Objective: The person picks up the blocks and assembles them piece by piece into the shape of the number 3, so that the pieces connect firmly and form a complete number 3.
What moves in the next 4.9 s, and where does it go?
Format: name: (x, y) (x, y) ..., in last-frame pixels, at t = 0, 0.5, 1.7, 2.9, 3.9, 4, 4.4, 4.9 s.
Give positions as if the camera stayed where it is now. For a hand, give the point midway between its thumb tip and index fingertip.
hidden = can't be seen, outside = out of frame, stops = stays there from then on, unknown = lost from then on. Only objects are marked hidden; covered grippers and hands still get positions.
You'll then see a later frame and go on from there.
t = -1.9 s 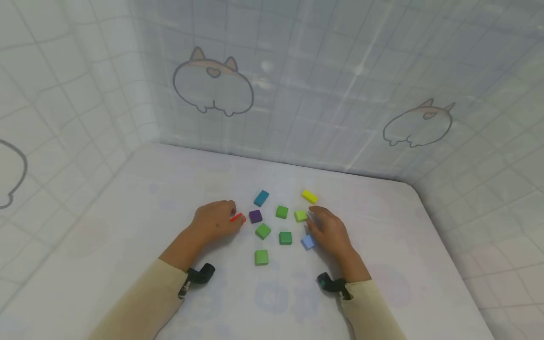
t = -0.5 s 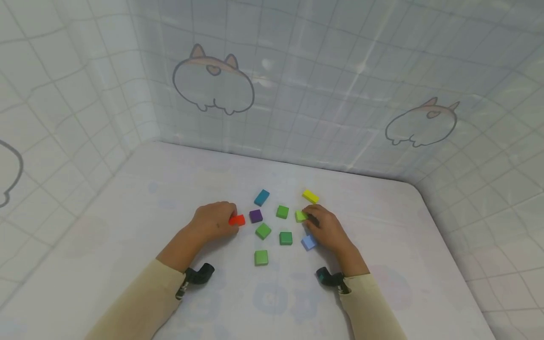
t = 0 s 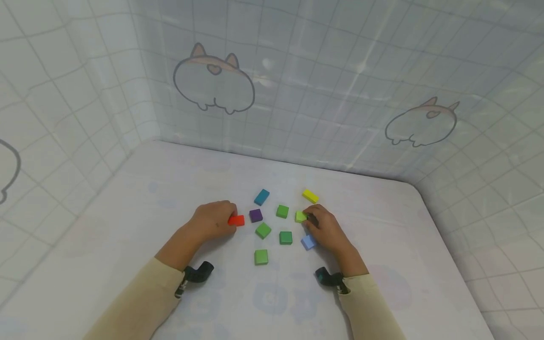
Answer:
red rectangular block: (236, 221) (239, 218) (253, 215) (262, 214) (272, 217) (272, 216) (276, 217) (279, 219)
left hand: (224, 225) (227, 223) (243, 219) (252, 219) (264, 221) (265, 221) (268, 222) (269, 221)

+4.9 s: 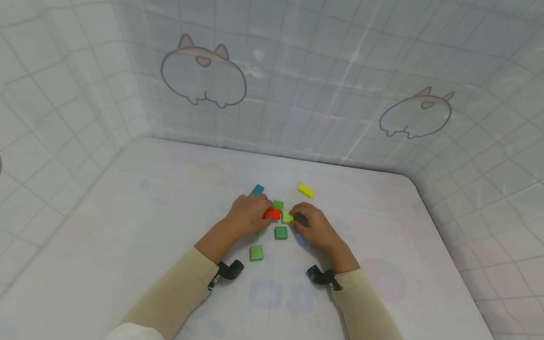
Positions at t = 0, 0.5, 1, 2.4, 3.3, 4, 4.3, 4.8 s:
left hand: (264, 217) (263, 217) (263, 219) (264, 220) (268, 215) (270, 223) stops
right hand: (283, 220) (281, 221) (280, 222) (279, 222) (283, 218) (278, 208) (273, 208) (272, 212)

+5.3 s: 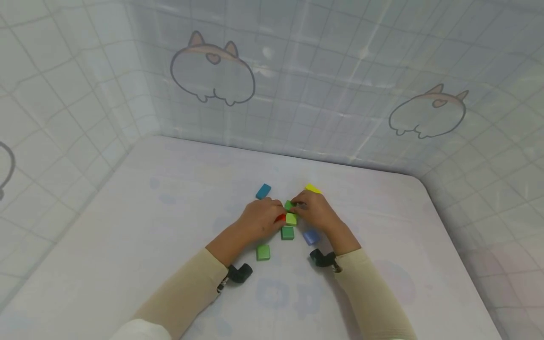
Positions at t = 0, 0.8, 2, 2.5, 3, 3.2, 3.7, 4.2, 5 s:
right hand: (284, 208) (293, 207) (293, 213) (292, 211) (294, 209) (294, 209) (284, 234) (285, 234) (289, 235)

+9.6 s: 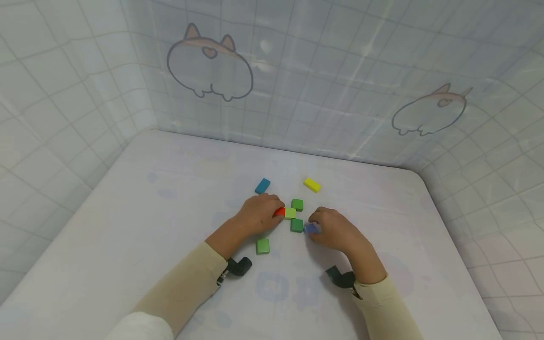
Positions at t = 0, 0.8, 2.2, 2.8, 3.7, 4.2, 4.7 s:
light blue square block: (312, 229) (310, 238) (299, 241) (297, 243) (296, 240) stops
right hand: (302, 231) (304, 241) (293, 245) stops

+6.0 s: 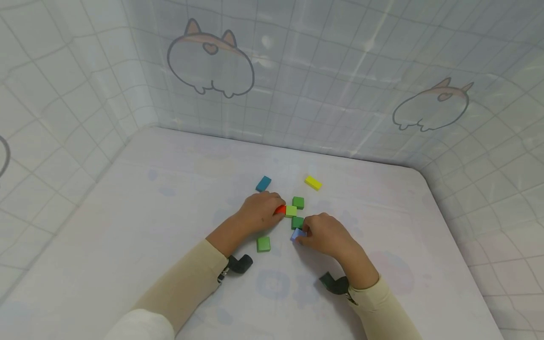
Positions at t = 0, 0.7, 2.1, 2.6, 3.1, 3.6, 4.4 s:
yellow rectangular block: (314, 182) (314, 182) (313, 182) (311, 182) (312, 186) (308, 188) (299, 210)
right hand: (293, 241) (299, 232) (309, 184) (307, 185) (307, 187) (301, 191) (293, 217)

